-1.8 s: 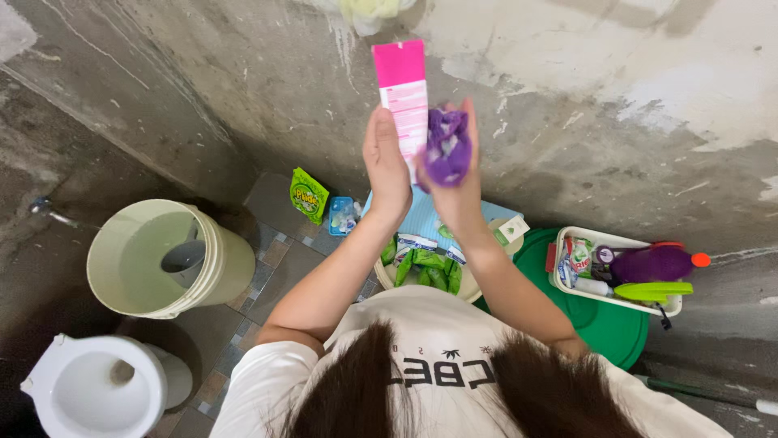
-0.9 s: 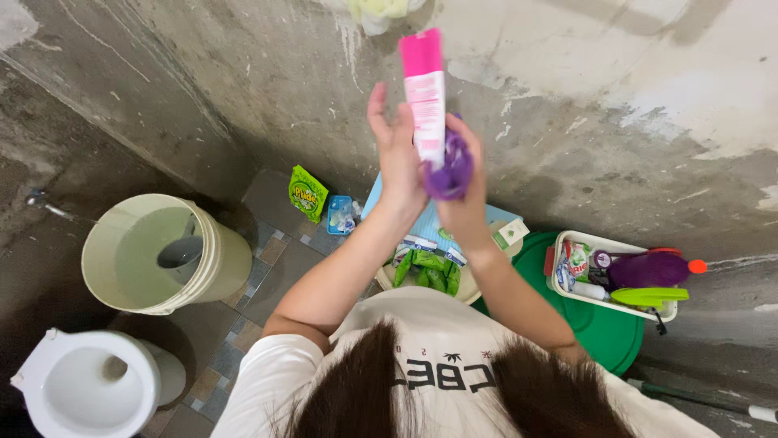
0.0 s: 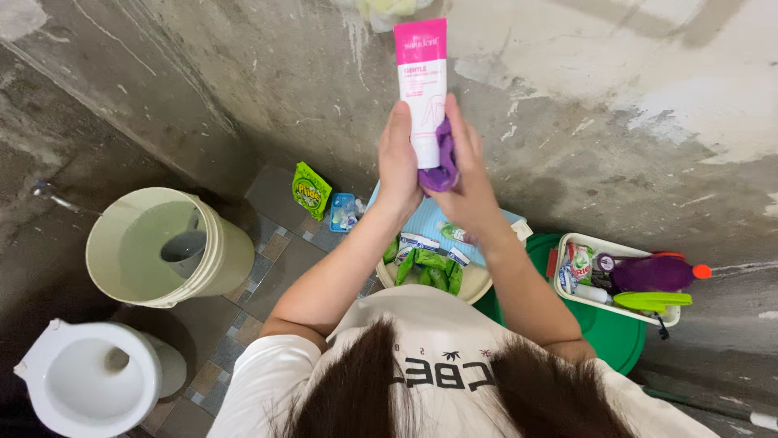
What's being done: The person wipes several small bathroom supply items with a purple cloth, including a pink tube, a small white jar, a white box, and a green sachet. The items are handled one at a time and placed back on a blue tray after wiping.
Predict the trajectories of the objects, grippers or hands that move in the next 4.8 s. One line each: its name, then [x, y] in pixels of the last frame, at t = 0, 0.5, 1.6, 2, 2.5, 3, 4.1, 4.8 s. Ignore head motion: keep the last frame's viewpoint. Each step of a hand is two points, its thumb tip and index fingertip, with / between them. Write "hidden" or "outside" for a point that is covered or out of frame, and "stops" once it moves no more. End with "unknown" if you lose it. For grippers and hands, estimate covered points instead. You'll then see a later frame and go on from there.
pink and white tube: [423, 90] [414, 88] [434, 86] [422, 93] [426, 87] [415, 84] [443, 119] [432, 130]
purple cloth with white hearts: [442, 164] [470, 169] [474, 162] [471, 168] [468, 166] [469, 147] [454, 159] [459, 149]
left hand: [396, 105]/[424, 96] [404, 111]/[420, 100] [432, 128]/[422, 97] [411, 111]/[415, 94] [415, 106]/[420, 88] [420, 114]/[415, 92] [420, 138]/[423, 127] [424, 177]/[423, 125]
right hand: [422, 180]/[456, 103] [442, 159]/[459, 114] [440, 170]/[470, 128] [454, 160]/[465, 142] [454, 145]/[469, 145] [465, 129]/[471, 124] [447, 137]/[468, 115] [445, 124]/[457, 108]

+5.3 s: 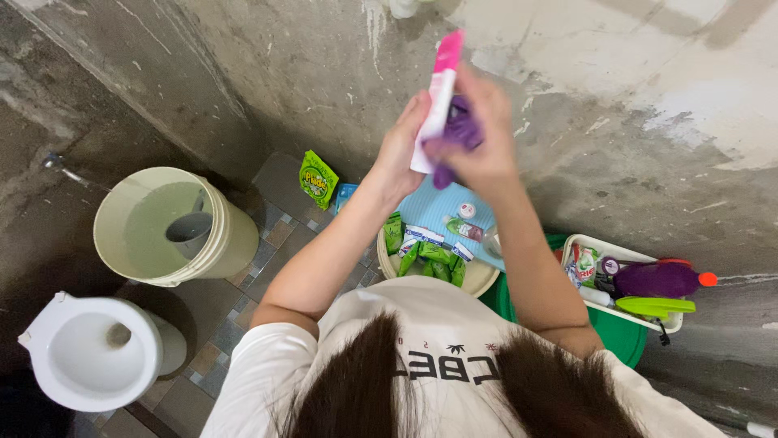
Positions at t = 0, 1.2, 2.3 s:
pink and white tube: [438, 102] [446, 96] [411, 91]
purple cloth with white hearts: [457, 136] [478, 146] [462, 166]
left hand: [420, 102]/[437, 99] [425, 95]/[476, 98] [421, 123]/[420, 94]
right hand: [430, 147]/[458, 77] [452, 130]/[463, 121] [442, 152]/[447, 131]

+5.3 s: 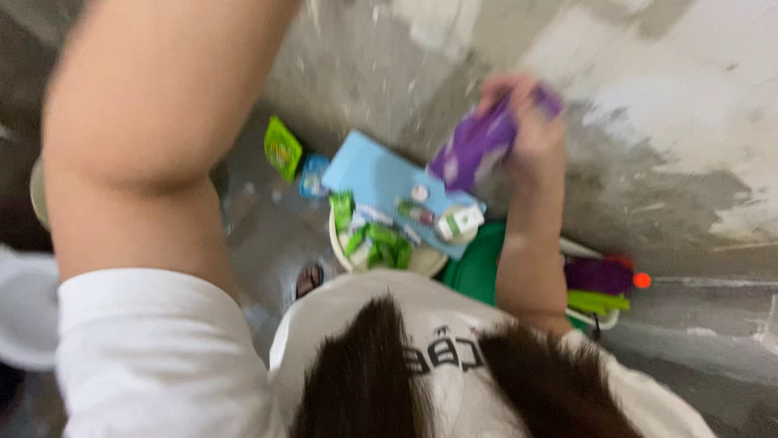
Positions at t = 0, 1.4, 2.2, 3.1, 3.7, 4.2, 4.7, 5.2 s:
purple cloth with white hearts: [484, 140] [426, 205] [411, 267] [403, 195] [436, 188] [404, 219] [397, 229] [381, 244]
small white jar: [419, 192] [419, 192] [365, 173] [299, 245] [281, 245] [261, 263] [248, 276] [234, 270]
right hand: [519, 88]/[492, 90] [427, 177]/[403, 175] [408, 227]/[406, 203] [398, 180]/[400, 159] [432, 174]/[425, 147] [401, 199]/[398, 186] [382, 218]/[387, 201] [351, 251]/[375, 218]

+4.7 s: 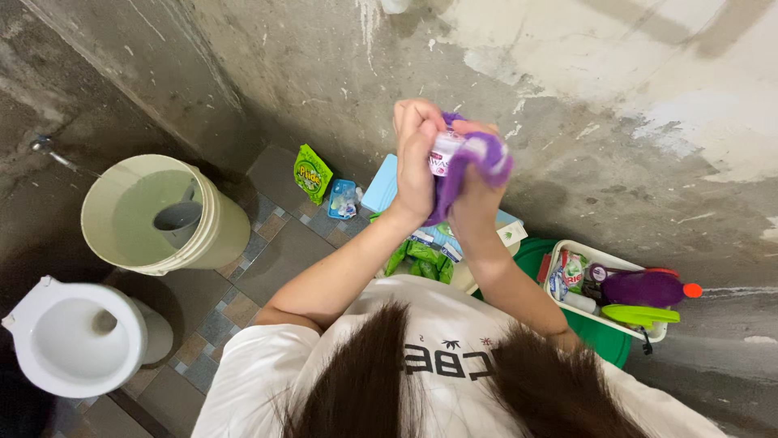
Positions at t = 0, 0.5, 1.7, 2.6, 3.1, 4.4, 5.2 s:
purple cloth with white hearts: [472, 164] [458, 178] [462, 158] [440, 182] [459, 175] [476, 182] [458, 180]
small white jar: [445, 153] [429, 146] [436, 159] [434, 147] [451, 130] [457, 134] [444, 151]
left hand: [426, 127]/[438, 132] [430, 140]/[434, 123] [421, 158]/[429, 141] [405, 102]/[425, 105] [437, 134]/[445, 113] [435, 148]/[443, 125] [415, 129]/[426, 128]
right hand: [456, 151]/[462, 133] [423, 185]/[453, 149] [460, 140]/[472, 114] [437, 168]/[454, 127] [462, 149]/[472, 117] [478, 156]/[482, 122] [463, 142]/[452, 131]

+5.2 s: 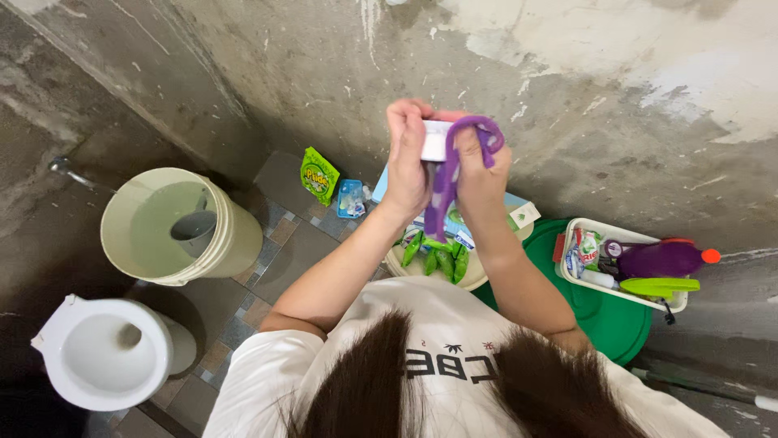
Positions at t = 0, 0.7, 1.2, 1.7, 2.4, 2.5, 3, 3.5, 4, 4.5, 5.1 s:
purple cloth with white hearts: [457, 168] [458, 170] [443, 180] [433, 174] [422, 182] [423, 171] [427, 181] [426, 186] [424, 190] [436, 191] [446, 187]
small white jar: [436, 140] [421, 135] [425, 167] [411, 161] [405, 147] [407, 147] [418, 147] [416, 152] [417, 150] [418, 160] [428, 168]
left hand: [409, 120]/[421, 117] [410, 118]/[424, 110] [405, 136]/[414, 141] [405, 144]/[409, 133] [382, 130]/[413, 140] [388, 132]/[410, 139] [393, 133]/[425, 143] [397, 138]/[412, 143] [401, 147]/[414, 139] [418, 168]/[413, 135] [417, 194]/[427, 141]
right hand: [459, 129]/[447, 118] [447, 156]/[447, 132] [435, 149]/[435, 138] [426, 137]/[422, 127] [411, 160]/[415, 141] [412, 150]/[415, 139] [420, 157]/[429, 126] [412, 165]/[420, 136] [417, 169]/[425, 145] [438, 169]/[433, 150] [429, 183]/[436, 152]

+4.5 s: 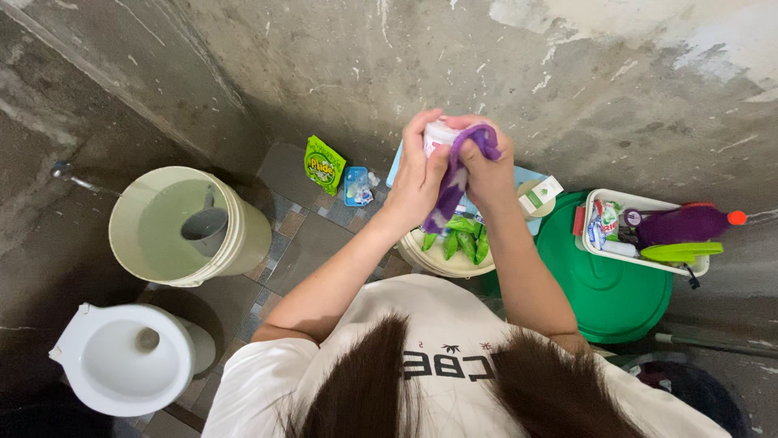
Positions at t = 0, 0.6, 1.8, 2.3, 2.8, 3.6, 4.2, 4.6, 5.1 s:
left hand: [441, 147]/[432, 112] [439, 175]/[450, 116] [408, 130]/[422, 120] [423, 126]/[431, 130] [415, 137]/[429, 134] [455, 156]/[436, 137] [456, 159]/[434, 128] [446, 162]/[443, 124] [447, 155]/[431, 113]
right hand: [462, 147]/[453, 126] [452, 163]/[457, 129] [443, 148]/[440, 119] [448, 144]/[452, 109] [454, 155]/[455, 119] [468, 130]/[449, 128] [470, 129]/[450, 126] [452, 128]/[449, 125] [463, 123]/[452, 125]

